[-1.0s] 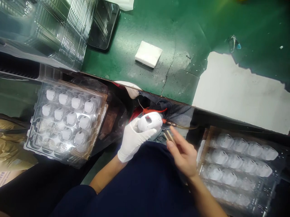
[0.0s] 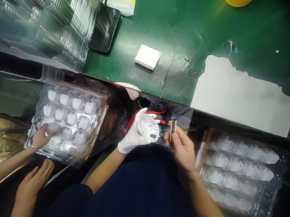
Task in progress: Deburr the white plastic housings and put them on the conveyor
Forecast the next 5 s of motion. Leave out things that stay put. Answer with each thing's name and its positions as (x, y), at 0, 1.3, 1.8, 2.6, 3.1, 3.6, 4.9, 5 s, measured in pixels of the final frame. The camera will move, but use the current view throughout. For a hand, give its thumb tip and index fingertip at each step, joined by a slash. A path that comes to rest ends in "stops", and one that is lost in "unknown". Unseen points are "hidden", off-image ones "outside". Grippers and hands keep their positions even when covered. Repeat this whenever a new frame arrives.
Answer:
white plastic housing: (148, 127) (146, 127) (145, 129) (143, 131) (118, 123) (119, 116) (127, 111) (127, 110)
cream-handled craft knife: (173, 131) (163, 138) (156, 133) (194, 96) (202, 76) stops
orange air blow gun: (155, 116) (155, 116) (155, 116) (155, 116) (147, 116) (156, 128) (170, 130) (170, 126)
right hand: (171, 131)/(166, 124) (161, 139)/(155, 131) (144, 142)/(145, 145) (185, 103)/(186, 97) (161, 120)/(153, 112) (163, 128)/(166, 126) (173, 131)/(176, 135) (173, 130)/(177, 134)

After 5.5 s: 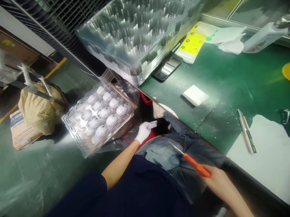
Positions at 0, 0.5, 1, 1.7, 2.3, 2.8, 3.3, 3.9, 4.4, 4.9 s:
white plastic housing: (152, 125) (150, 127) (146, 126) (156, 137) (160, 151) (158, 152) (159, 150) (159, 150) (162, 152) (162, 153)
orange air blow gun: (197, 166) (194, 164) (194, 164) (177, 146) stops
left hand: (153, 125)/(152, 124) (151, 125)/(151, 124) (147, 121)/(150, 120) (172, 145)/(173, 131) (181, 143)/(185, 145) (184, 151)/(184, 147) (185, 158)/(181, 146) (175, 142)/(179, 140) (182, 146)/(182, 139) (182, 146)/(181, 139)
right hand: (197, 172)/(200, 179) (198, 173)/(198, 179) (199, 174)/(197, 179) (184, 149)/(185, 139) (192, 154)/(183, 147) (193, 156)/(186, 146) (197, 173)/(198, 152) (201, 157)/(191, 149) (198, 155)/(187, 149) (195, 154)/(186, 148)

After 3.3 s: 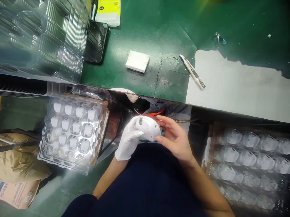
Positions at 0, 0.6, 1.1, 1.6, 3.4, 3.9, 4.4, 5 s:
white plastic housing: (148, 128) (149, 127) (152, 128) (152, 128) (51, 137) stops
left hand: (145, 129)/(144, 119) (140, 118)/(144, 114) (141, 119)/(142, 112) (139, 120)/(140, 113) (73, 128)/(73, 126) (163, 99)/(155, 91) (150, 125)/(135, 103) (133, 134)/(131, 111)
right hand: (155, 136)/(155, 117) (160, 119)/(154, 116) (159, 118)/(153, 117) (157, 119)/(151, 117) (133, 116)/(135, 115) unknown

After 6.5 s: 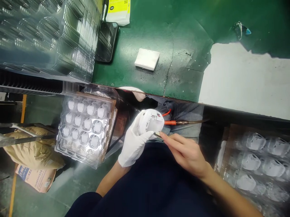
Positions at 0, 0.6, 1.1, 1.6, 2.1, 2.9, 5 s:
cream-handled craft knife: (164, 137) (163, 140) (176, 121) (169, 121) (160, 132) (158, 137) (160, 138)
left hand: (156, 131)/(146, 110) (155, 132)/(147, 112) (155, 132)/(147, 111) (154, 129)/(147, 112) (136, 120)/(147, 112) (151, 124)/(148, 114) unknown
right hand: (168, 142)/(158, 134) (168, 143)/(157, 136) (169, 125)/(169, 123) (159, 126)/(162, 122) (162, 137)/(154, 134) (159, 142)/(153, 135) (158, 141)/(151, 130)

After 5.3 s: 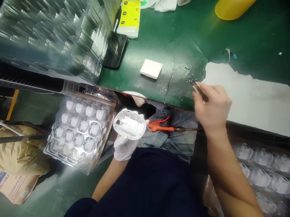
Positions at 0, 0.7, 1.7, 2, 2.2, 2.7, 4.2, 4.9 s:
white plastic housing: hidden (125, 121) (132, 122) (135, 123) (133, 118) (129, 117) (131, 119) (127, 118)
cream-handled craft knife: (201, 92) (194, 84) stops
orange air blow gun: (158, 125) (155, 123) (169, 135) (173, 129) (176, 133) (174, 134) (172, 130) (159, 123)
right hand: (193, 93)/(192, 85) (164, 129)/(157, 119) (177, 134)/(172, 136) (183, 133)/(176, 135) (185, 134)/(177, 134) (183, 135)/(176, 137) (181, 135)/(176, 138) (168, 127)/(163, 120)

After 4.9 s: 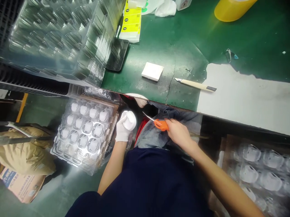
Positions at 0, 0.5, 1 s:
white plastic housing: (129, 120) (155, 133) (159, 133)
left hand: (128, 115)/(127, 113) (151, 122)/(151, 121) (143, 118)/(153, 117)
right hand: (171, 128)/(165, 121) (161, 130)/(158, 119) (165, 129)/(159, 124)

